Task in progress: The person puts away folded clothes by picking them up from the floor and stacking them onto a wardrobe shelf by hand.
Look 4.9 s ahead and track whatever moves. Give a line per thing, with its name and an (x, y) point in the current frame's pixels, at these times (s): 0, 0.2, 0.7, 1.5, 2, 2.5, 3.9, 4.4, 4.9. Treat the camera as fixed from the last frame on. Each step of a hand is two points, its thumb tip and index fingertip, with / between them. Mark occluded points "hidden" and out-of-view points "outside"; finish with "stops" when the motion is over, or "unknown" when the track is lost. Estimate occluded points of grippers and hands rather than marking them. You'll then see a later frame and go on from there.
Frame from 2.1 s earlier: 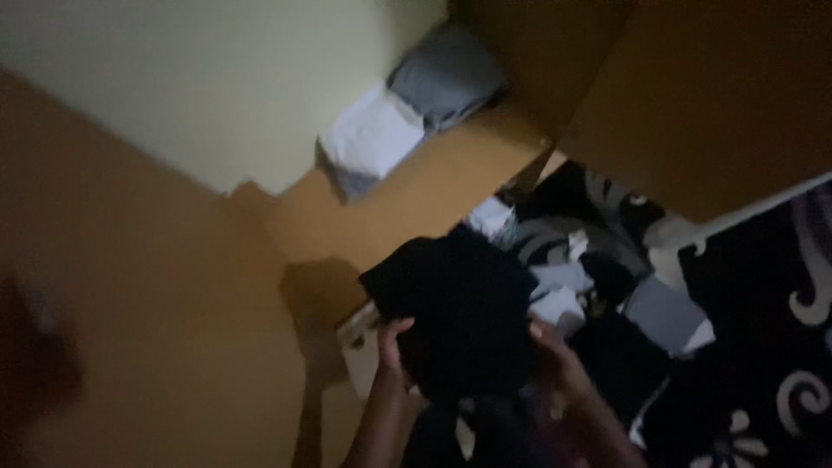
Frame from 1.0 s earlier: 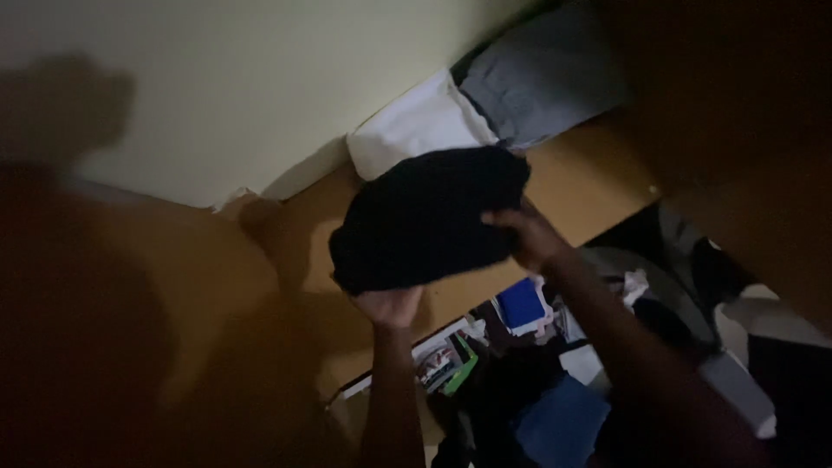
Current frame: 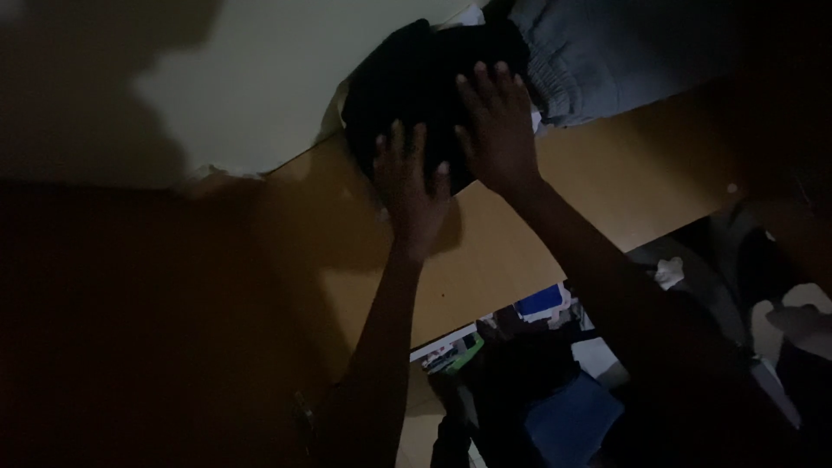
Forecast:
folded black top: (429, 104) (427, 115) (429, 122) (488, 193) stops
left hand: (449, 162)/(416, 125) (470, 163)/(423, 108) (476, 174)/(427, 112) (527, 412)/(511, 349) outside outside outside outside outside
right hand: (460, 127)/(464, 77) (448, 129)/(459, 78) (452, 133)/(469, 77) (591, 433)/(575, 378) outside outside outside outside outside

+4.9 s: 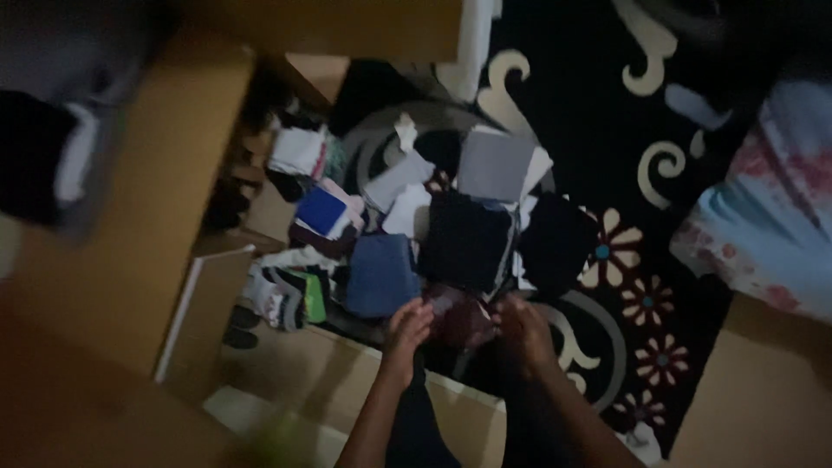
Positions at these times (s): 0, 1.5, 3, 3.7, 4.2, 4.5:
folded dark trousers: (465, 243) (470, 253) (424, 300) (405, 325) (440, 340) (398, 322)
left hand: (418, 308)/(420, 300) (432, 273)/(430, 266) (354, 267)/(373, 264) (288, 322)/(331, 311) (348, 369)/(371, 345) (292, 352)/(317, 337)
right hand: (519, 301)/(505, 300) (481, 268)/(485, 265) (439, 334)/(454, 304) (436, 351)/(455, 323) (456, 363)/(489, 336) (404, 333)/(428, 299)

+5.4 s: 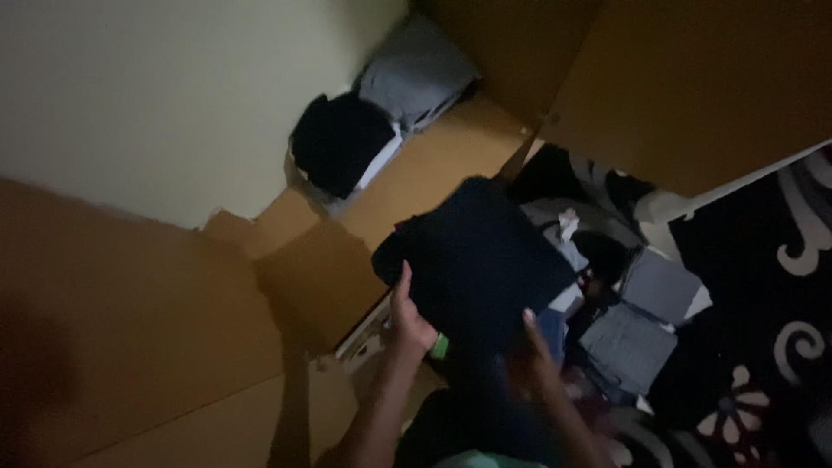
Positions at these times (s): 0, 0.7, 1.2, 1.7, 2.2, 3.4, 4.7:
folded dark trousers: (476, 266) (464, 215) (451, 184) (404, 55) (402, 51) (418, 69) (418, 69)
left hand: (403, 259)/(427, 259) (379, 209)/(402, 211) (419, 174)/(421, 174) (400, 70)/(359, 50) (413, 105)/(390, 57) (446, 221)/(446, 213) (558, 347)/(561, 337)
right hand: (523, 321)/(519, 338) (495, 201)/(504, 193) (488, 153)/(495, 153) (439, 58)/(440, 50) (418, 64)/(434, 42) (509, 195)/(494, 187) (668, 442)/(634, 402)

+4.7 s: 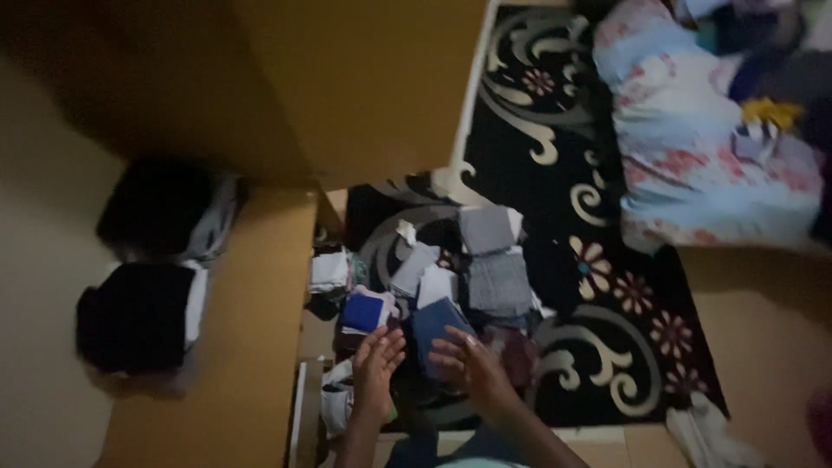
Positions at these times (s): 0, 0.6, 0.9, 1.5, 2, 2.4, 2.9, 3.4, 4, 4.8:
folded grey plaid trousers: (498, 283) (498, 283) (498, 283) (498, 283) (498, 283) (498, 283) (498, 283) (498, 283) (498, 283) (509, 309)
left hand: (382, 340)/(386, 331) (467, 346)/(467, 336) (482, 357)/(480, 346) (473, 355)/(470, 345) (452, 347)/(453, 340) (462, 344)/(463, 338) (514, 332)/(511, 327) (513, 321)/(511, 319) (501, 321)/(494, 321) (497, 324)/(493, 323)
right hand: (472, 338)/(448, 331) (590, 336)/(561, 330) (621, 330)/(592, 325) (596, 346)/(575, 346) (559, 344)/(543, 346) (564, 324)/(549, 328) (591, 296)/(575, 297) (570, 295)/(559, 297) (542, 305)/(537, 305) (527, 304)/(525, 302)

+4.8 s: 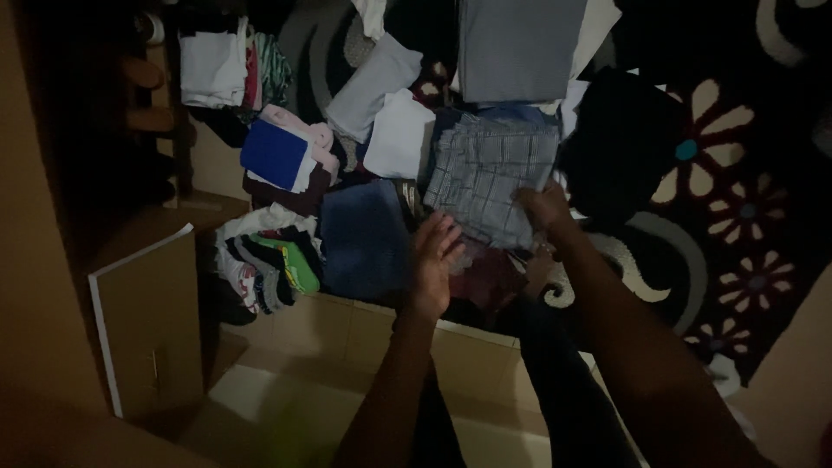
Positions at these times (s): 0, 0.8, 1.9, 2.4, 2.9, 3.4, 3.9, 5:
folded grey plaid trousers: (489, 179) (428, 258) outside hidden hidden hidden hidden outside
left hand: (438, 228)/(438, 212) (410, 221)/(429, 203) outside/(113, 300) outside/(151, 370) outside outside outside outside
right hand: (516, 191)/(517, 182) (418, 342)/(423, 307) (204, 442)/(291, 362) unknown

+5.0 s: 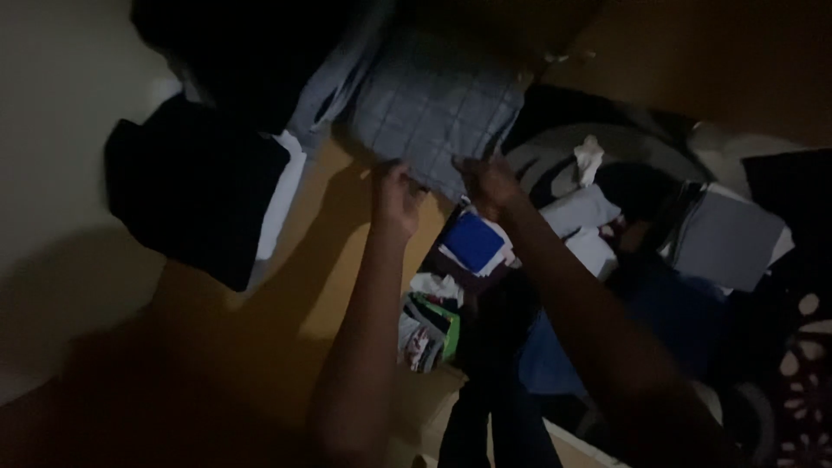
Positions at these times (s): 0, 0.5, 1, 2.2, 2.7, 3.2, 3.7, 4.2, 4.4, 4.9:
folded grey plaid trousers: (435, 110) (439, 106) (437, 116) (488, 147) (488, 147) (488, 147) (488, 147) hidden hidden hidden
folded navy jeans: (676, 312) (676, 312) (676, 312) (676, 312) (676, 312) (676, 312) (676, 312) (676, 312) (676, 312) (657, 347)
left hand: (403, 157)/(410, 152) (420, 158)/(403, 142) (448, 185)/(416, 143) (516, 368)/(504, 328) (596, 428)/(577, 382) (648, 449)/(623, 403) outside/(695, 434) outside/(703, 427) (742, 467)/(703, 421) (712, 444)/(682, 404)
right hand: (464, 176)/(459, 161) (463, 178)/(475, 151) (465, 181)/(488, 131) (559, 374)/(571, 342) (639, 447)/(640, 410) (699, 467)/(702, 434) outside/(756, 461) (737, 466)/(739, 454) (724, 441)/(725, 433) (697, 407)/(708, 402)

